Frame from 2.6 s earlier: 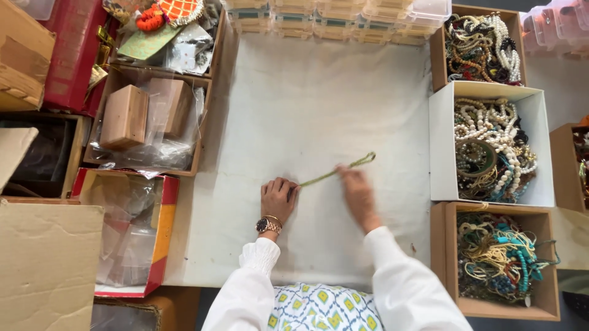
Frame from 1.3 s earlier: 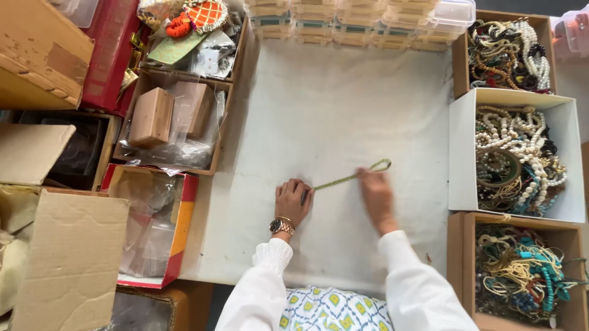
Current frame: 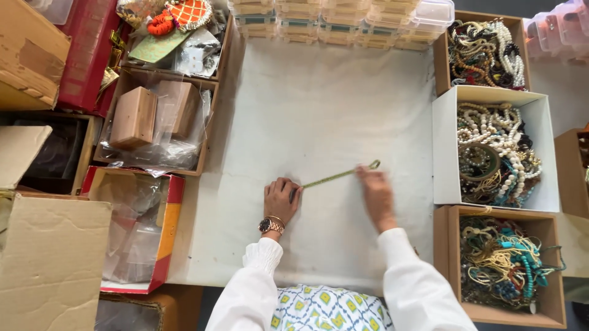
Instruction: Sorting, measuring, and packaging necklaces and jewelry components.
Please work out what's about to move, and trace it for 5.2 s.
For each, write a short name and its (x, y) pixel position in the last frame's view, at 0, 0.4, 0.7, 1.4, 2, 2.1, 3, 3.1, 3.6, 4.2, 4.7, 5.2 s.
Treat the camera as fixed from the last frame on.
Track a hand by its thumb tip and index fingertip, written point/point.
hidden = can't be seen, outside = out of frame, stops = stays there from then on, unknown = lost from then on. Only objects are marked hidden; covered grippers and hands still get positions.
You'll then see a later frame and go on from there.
small pale pink cloth: (359, 169) (310, 182) (383, 165) (377, 167) (309, 181) (311, 180) (371, 160) (377, 161) (401, 175) stops
left hand: (301, 188)/(296, 187) (301, 189)/(297, 187) (301, 189)/(297, 187) (300, 189)/(296, 186) (301, 192)/(298, 189) (301, 192)/(298, 190) (302, 190)/(299, 190) (302, 191)/(299, 190) (291, 178)/(294, 176) (301, 189)/(307, 192) (305, 189)/(304, 186) (305, 183)/(311, 183)
right hand: (365, 179)/(358, 167) (314, 196)/(304, 184) (387, 169)/(382, 160) (378, 175)/(376, 166) (313, 197)/(304, 184) (317, 197)/(307, 183) (375, 168)/(369, 154) (381, 167)/(375, 156) (386, 186)/(394, 172) (385, 189)/(392, 175) stops

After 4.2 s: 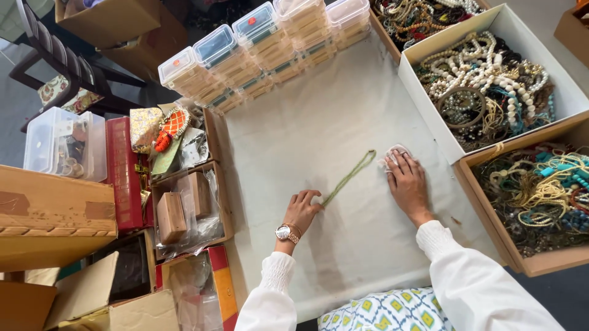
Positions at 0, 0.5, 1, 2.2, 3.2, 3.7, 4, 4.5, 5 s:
green bead necklace: (349, 177) (345, 180) (344, 181) (340, 182) (338, 181) (336, 181) (335, 183) (335, 184) (330, 184)
left hand: (314, 210)/(321, 209) (318, 208)/(317, 205) (312, 204)/(317, 200) (317, 203)/(313, 203) (314, 203)/(316, 202) (320, 198)/(316, 198) (320, 196)/(312, 200) (314, 207)/(318, 204) (320, 201)/(314, 203)

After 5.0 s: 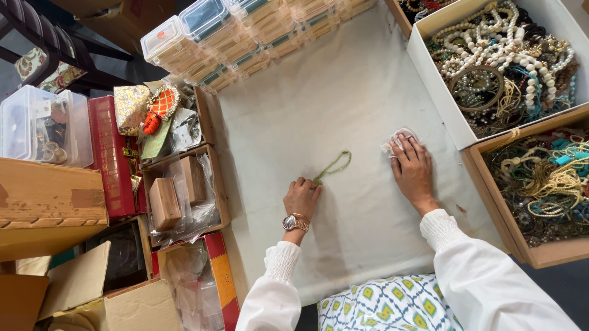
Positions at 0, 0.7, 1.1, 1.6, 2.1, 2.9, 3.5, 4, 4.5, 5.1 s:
green bead necklace: (331, 168) (333, 166) (327, 168) (327, 169) (327, 169) (325, 172) (321, 174) (319, 176) (319, 179) (324, 178)
left hand: (321, 187)/(314, 189) (311, 191)/(318, 189) (316, 186)/(318, 185) (318, 184)/(316, 182) (319, 190)/(321, 187) (315, 182)/(318, 178) (316, 185)/(317, 183) (317, 182)/(311, 178) (311, 177)/(318, 173) (312, 182)/(327, 163)

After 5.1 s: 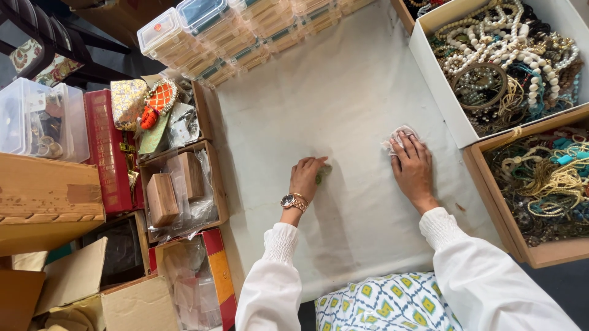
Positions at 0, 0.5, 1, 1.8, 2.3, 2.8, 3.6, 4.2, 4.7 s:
left hand: (310, 177)/(325, 158) (306, 179)/(311, 166) (312, 184)/(315, 179) (316, 182)/(317, 179) (314, 183)/(315, 179) (332, 190)/(309, 165) (316, 186)/(313, 174) (321, 187)/(316, 177) (322, 179)/(316, 173)
right hand: (393, 156)/(392, 141) (398, 159)/(403, 138) (332, 183)/(327, 168) (329, 204)/(323, 189) (330, 203)/(322, 191) (338, 187)/(322, 176) (340, 187)/(320, 176) (340, 183)/(328, 167) (340, 184)/(328, 168)

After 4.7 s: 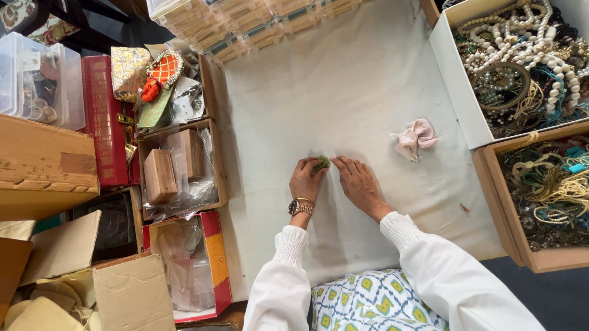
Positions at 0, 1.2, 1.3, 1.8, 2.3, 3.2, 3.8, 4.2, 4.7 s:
small pale pink cloth: (415, 139) (415, 139) (415, 139) (419, 139) (400, 153) (333, 208) (331, 187) (330, 189) (326, 209)
left hand: (325, 168)/(319, 162) (312, 183)/(301, 173) (319, 199)/(301, 183) (320, 214)/(302, 196) (317, 213)/(303, 196) (310, 227)/(305, 219) (209, 309)/(204, 300) (222, 296)/(215, 299) (220, 281)/(218, 278)
right hand: (343, 174)/(333, 157) (344, 174)/(334, 157) (342, 175)/(333, 161) (420, 153)/(423, 144) (400, 158)/(405, 156) (340, 213)/(333, 207) (333, 187)/(333, 182) (332, 189)/(334, 185) (335, 210)/(331, 206)

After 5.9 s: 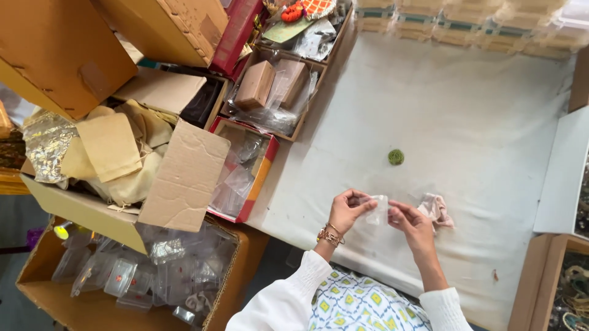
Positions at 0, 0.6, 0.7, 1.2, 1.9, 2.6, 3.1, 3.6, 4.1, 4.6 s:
green bead necklace: (396, 157) (396, 157) (396, 157) (396, 157) (396, 157) (396, 157) (396, 157) (401, 166) (399, 163) (405, 174)
small clear plastic bag: (376, 210) (368, 197) (371, 200) (388, 209) (389, 203) (393, 206) (392, 203) (374, 190) stops
left hand: (373, 203)/(368, 199) (364, 192)/(362, 185) (354, 186)/(352, 181) (370, 215)/(370, 177) (387, 219)/(391, 186) (390, 221)/(395, 185) (389, 216)/(391, 184) (379, 202)/(376, 173) stops
right hand: (395, 212)/(391, 202) (384, 203)/(389, 193) (385, 201)/(392, 193) (393, 208)/(402, 205) (398, 205)/(399, 200) (395, 206)/(402, 197) (404, 202)/(403, 198) (395, 172)/(405, 160) (398, 172)/(397, 161) (415, 176)/(416, 170)

